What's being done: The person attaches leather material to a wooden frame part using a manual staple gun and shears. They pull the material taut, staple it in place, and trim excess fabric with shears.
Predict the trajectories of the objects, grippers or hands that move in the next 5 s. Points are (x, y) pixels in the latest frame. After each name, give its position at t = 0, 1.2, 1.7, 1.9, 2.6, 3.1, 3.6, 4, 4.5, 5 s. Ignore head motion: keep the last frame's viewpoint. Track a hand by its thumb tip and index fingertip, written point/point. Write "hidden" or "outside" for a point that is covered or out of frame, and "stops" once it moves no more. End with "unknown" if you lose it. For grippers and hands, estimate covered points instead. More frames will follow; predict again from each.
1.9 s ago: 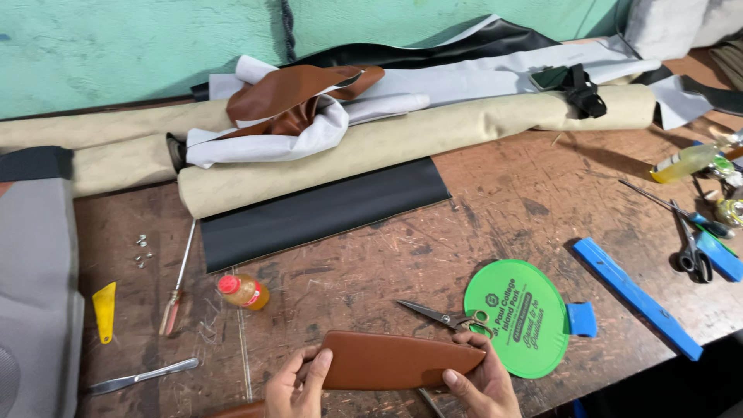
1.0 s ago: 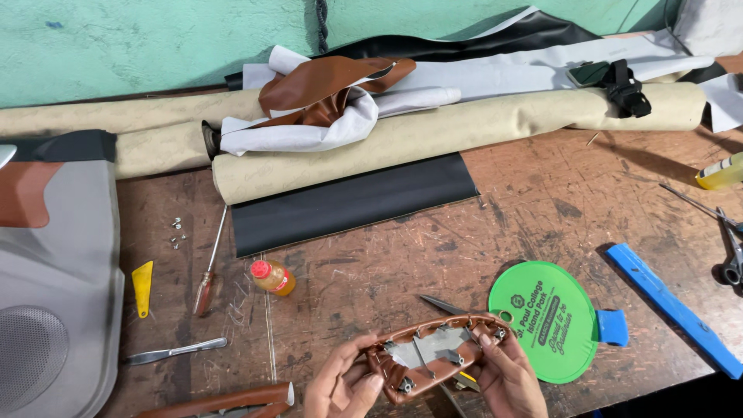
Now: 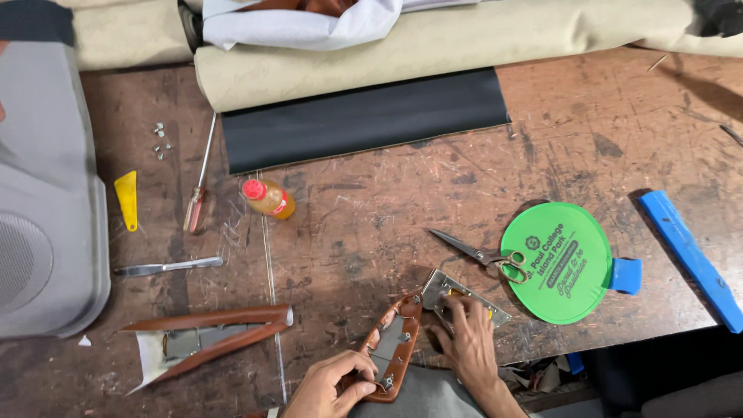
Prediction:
brown leather-covered armrest panel: (392, 348) (354, 338) (395, 294) (395, 295) (390, 295) (386, 292) (387, 295) stops
large brass-handled shears: (483, 257) (483, 257) (485, 263) (488, 266) (422, 290) stops
left hand: (373, 391)/(365, 382) (323, 374)/(325, 369) (393, 351)/(396, 334) (381, 296)/(380, 286) (381, 273)/(387, 262) (382, 276)/(385, 258) (384, 279)/(386, 262) (385, 275)/(385, 263) (382, 281)/(382, 265) (381, 283)/(382, 271)
right hand: (436, 326)/(450, 295) (441, 331)/(455, 298) (460, 263)/(465, 244) (461, 256)/(466, 239) (403, 278)/(414, 282) (400, 279)/(413, 271) (399, 279)/(414, 269) (397, 271)/(407, 273) (397, 277)/(408, 275) (397, 278)/(408, 273)

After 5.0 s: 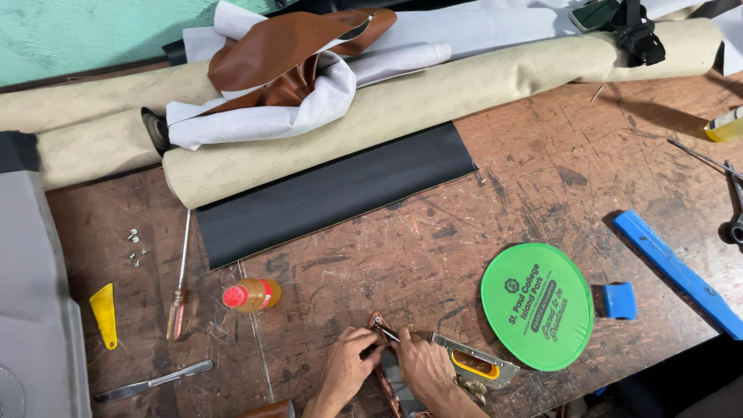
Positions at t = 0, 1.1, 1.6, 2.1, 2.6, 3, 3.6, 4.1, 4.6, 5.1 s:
brown leather-covered armrest panel: (392, 372) (401, 387) outside outside outside outside stops
large brass-handled shears: (419, 356) outside outside outside outside outside outside outside outside outside
left hand: (380, 355)/(378, 341) outside outside outside outside outside outside outside outside outside
right hand: (395, 346)/(405, 336) outside outside outside outside outside outside outside outside outside

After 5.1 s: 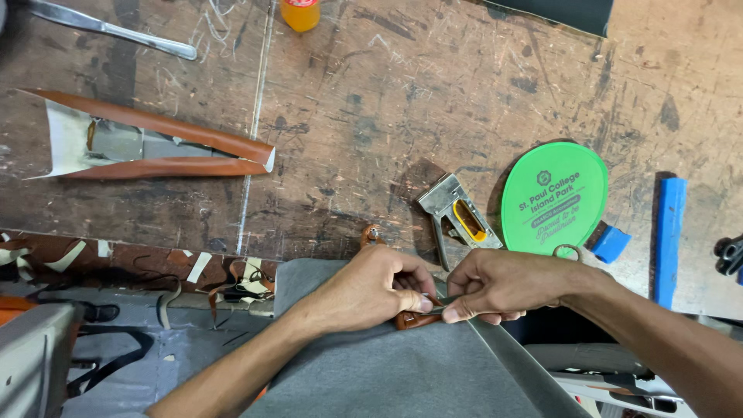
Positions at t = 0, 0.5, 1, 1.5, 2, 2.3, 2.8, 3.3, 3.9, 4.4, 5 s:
brown leather-covered armrest panel: (399, 284) (402, 283) (402, 284) (405, 285) (406, 288) (409, 290) (411, 290) (412, 291) (410, 294) (414, 295) (405, 298)
large brass-handled shears: (506, 291) (504, 296) (502, 301) (517, 289) (509, 297) (507, 304) (510, 296) (527, 298) (521, 308) (517, 309) (537, 257)
left hand: (425, 304)/(428, 295) (426, 300)/(429, 294) (431, 303)/(434, 294) (433, 302)/(438, 292) (437, 305)/(439, 293) (439, 302)/(441, 290) (439, 297)/(441, 285) (443, 297)/(444, 287) (448, 294)/(450, 283) (418, 249)/(420, 240) (265, 305)/(290, 257)
right hand: (444, 316)/(470, 322) (447, 311)/(473, 322) (455, 312)/(478, 312) (440, 316)/(470, 317) (447, 322)/(485, 319) (457, 324)/(480, 321) (458, 314)/(484, 312) (444, 318)/(468, 319) (449, 326)/(481, 332) (458, 319)/(484, 327) (506, 234)/(509, 230)

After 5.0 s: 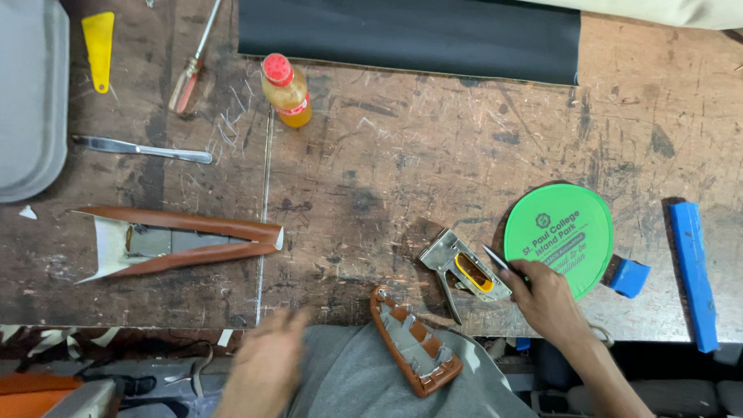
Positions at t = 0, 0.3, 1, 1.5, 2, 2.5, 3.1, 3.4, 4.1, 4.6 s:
brown leather-covered armrest panel: (414, 345) (433, 351) (398, 256) (418, 274) (399, 266) (349, 281) (359, 298) (367, 305) (391, 312) (386, 307)
large brass-handled shears: (539, 294) (528, 248) (484, 196) stops
metal staple gun with yellow grip: (463, 271) (463, 271) (463, 271) (463, 271) (463, 271) (439, 257) (444, 255) (459, 280) (452, 317) (445, 320)
left hand: (280, 360)/(302, 311) (390, 358)/(411, 345) (370, 317)/(385, 308) (402, 295)/(389, 248) (422, 287)/(406, 237) (358, 266)/(353, 237) (380, 275)/(361, 228) (392, 287)/(373, 240) (390, 312)/(392, 272) (379, 308)/(374, 285)
right hand: (506, 273)/(510, 268) (502, 231)/(499, 219) (415, 283)/(393, 249) (429, 308)/(408, 266) (417, 309)/(398, 271) (424, 276)/(455, 242) (443, 279)/(456, 251) (452, 312)/(461, 279) (478, 351)/(475, 325) (464, 358)/(463, 320)

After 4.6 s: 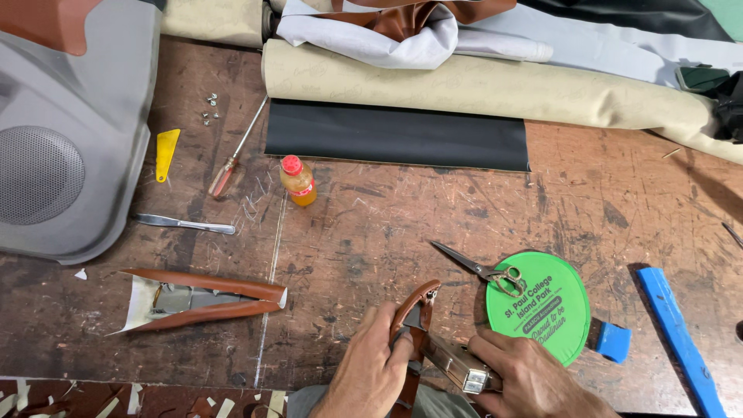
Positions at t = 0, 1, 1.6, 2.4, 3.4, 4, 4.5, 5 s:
brown leather-covered armrest panel: (409, 354) (402, 353) (397, 357) (404, 361) (396, 367) (379, 315) (390, 302) (405, 291)
metal staple gun with yellow grip: (461, 366) (465, 378) (464, 389) (463, 408) outside (453, 303) (463, 303) (463, 303)
left hand: (401, 340)/(397, 327) (399, 333)/(398, 323) (416, 335)/(402, 315) (405, 311)/(402, 321) (395, 313)/(397, 323) (361, 269)/(373, 264) (378, 259)/(389, 252) (393, 272)/(370, 256)
right hand: (480, 397)/(474, 356) (494, 411)/(477, 368) outside/(475, 377) outside/(479, 399) outside (445, 318)/(468, 302) (421, 330)/(409, 317) (430, 336)/(415, 311)

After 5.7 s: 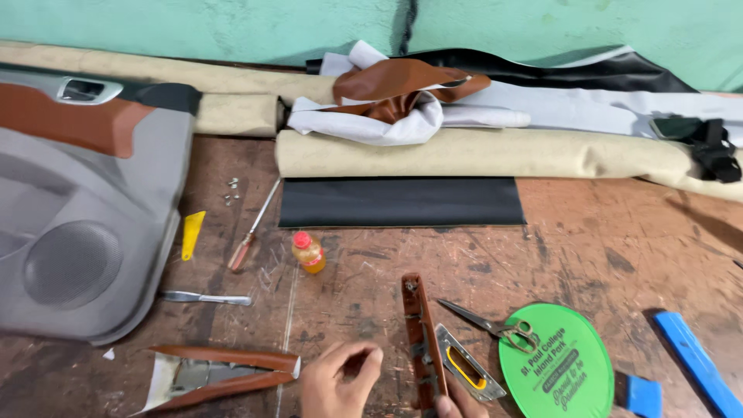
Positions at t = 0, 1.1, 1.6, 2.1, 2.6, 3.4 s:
brown leather-covered armrest panel: (423, 348) (386, 346) (379, 346) (374, 344) (378, 345) (381, 380)
metal staple gun with yellow grip: (467, 365) (444, 361) (412, 345) (402, 339) (443, 353) (450, 372)
left hand: (373, 357)/(371, 346) (375, 332)/(375, 309) (378, 334)/(373, 312) (371, 336)/(369, 313) (380, 329)/(374, 310) (383, 348)/(404, 356)
right hand: (442, 396)/(439, 369) (449, 379)/(453, 354) (414, 357)/(431, 350) (407, 354)/(421, 347) (443, 373)/(461, 352) (463, 348)/(468, 330)

